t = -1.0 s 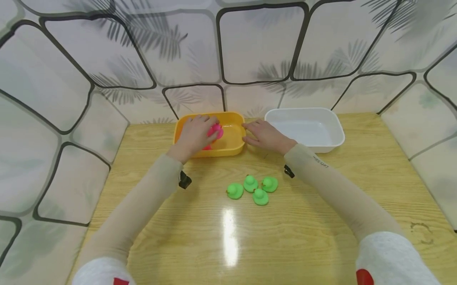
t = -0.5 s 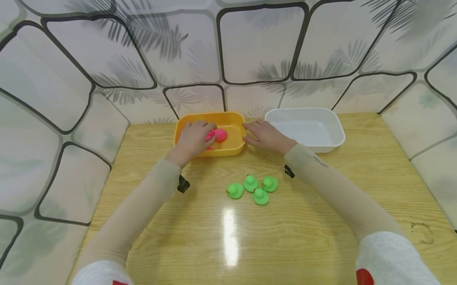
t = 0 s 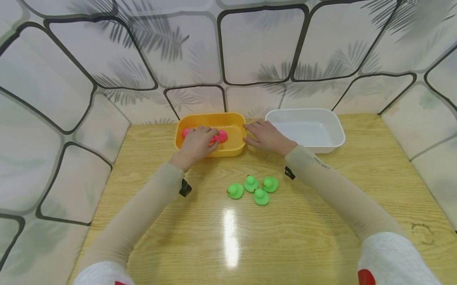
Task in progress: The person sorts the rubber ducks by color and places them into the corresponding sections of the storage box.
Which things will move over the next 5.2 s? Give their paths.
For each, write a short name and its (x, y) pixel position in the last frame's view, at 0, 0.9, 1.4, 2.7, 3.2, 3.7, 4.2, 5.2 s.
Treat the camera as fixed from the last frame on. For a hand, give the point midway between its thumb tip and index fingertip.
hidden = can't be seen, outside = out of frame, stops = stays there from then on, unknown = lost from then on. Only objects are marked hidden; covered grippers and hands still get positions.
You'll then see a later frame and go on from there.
green rubber duck: (236, 191) (236, 191) (236, 191) (236, 191) (240, 194) (246, 197) (256, 192) (285, 161)
left hand: (219, 140) (230, 142) (240, 142) (264, 136) (266, 137) (269, 133) stops
right hand: (244, 133) (257, 143) (258, 160) (238, 189) (239, 195) (243, 198) (254, 194) (285, 160)

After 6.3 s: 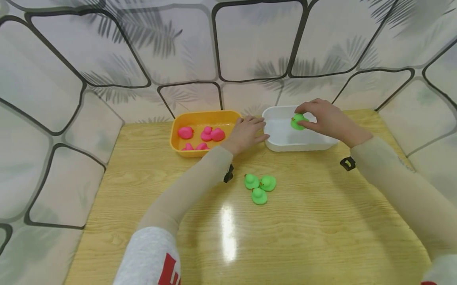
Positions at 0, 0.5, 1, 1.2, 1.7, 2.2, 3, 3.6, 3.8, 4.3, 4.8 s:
green rubber duck: (299, 122) (303, 115) (287, 122) stops
green rubber duck: (268, 183) (268, 183) (268, 183) (268, 183) (268, 183) (268, 183) (268, 183) (268, 183) (270, 184) (272, 184) (280, 180)
right hand: (297, 121) (301, 115) (302, 117) (301, 121) (297, 134) (286, 152) (268, 181) (266, 184) (267, 184) (270, 184) (278, 178)

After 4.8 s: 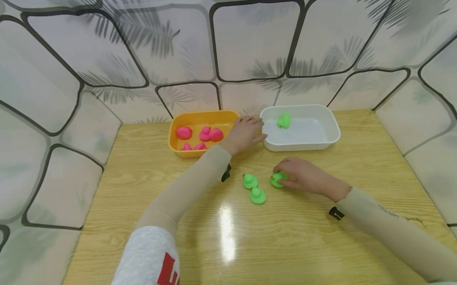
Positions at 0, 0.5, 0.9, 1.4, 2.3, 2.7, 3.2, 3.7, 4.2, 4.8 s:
green rubber duck: (278, 180) (284, 176) (287, 171) (294, 164) (310, 130) (311, 121) (276, 141) stops
right hand: (276, 178) (282, 174) (286, 169) (293, 161) (311, 130) (312, 120) (310, 124) (302, 140) (289, 157) (275, 173)

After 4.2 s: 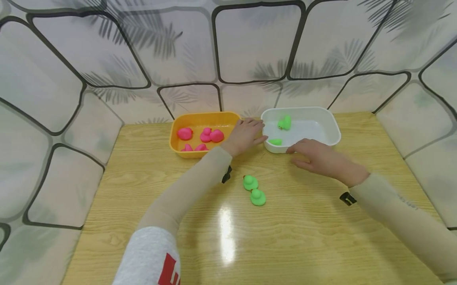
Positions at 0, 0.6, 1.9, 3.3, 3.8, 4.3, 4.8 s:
green rubber duck: (258, 197) (258, 197) (258, 198) (280, 181) (297, 152) (307, 133) (310, 125)
right hand: (289, 158) (275, 175) (256, 198) (278, 178) (297, 150) (307, 132) (310, 123)

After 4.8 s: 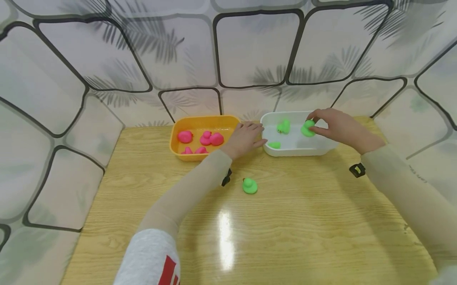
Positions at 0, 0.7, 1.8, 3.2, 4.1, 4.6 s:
green rubber duck: (250, 186) (250, 186) (250, 186) (251, 187) (271, 190) (282, 184)
right hand: (309, 127) (308, 131) (279, 166) (251, 187) (269, 187) (280, 181)

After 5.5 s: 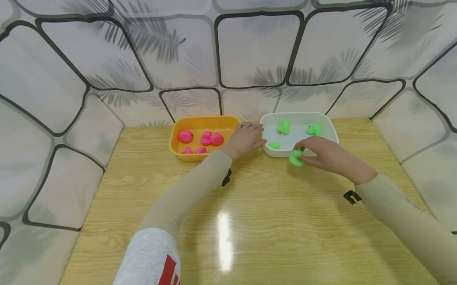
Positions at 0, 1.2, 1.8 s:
green rubber duck: (297, 158) (308, 128) (306, 130)
right hand: (297, 155) (309, 125) (307, 125)

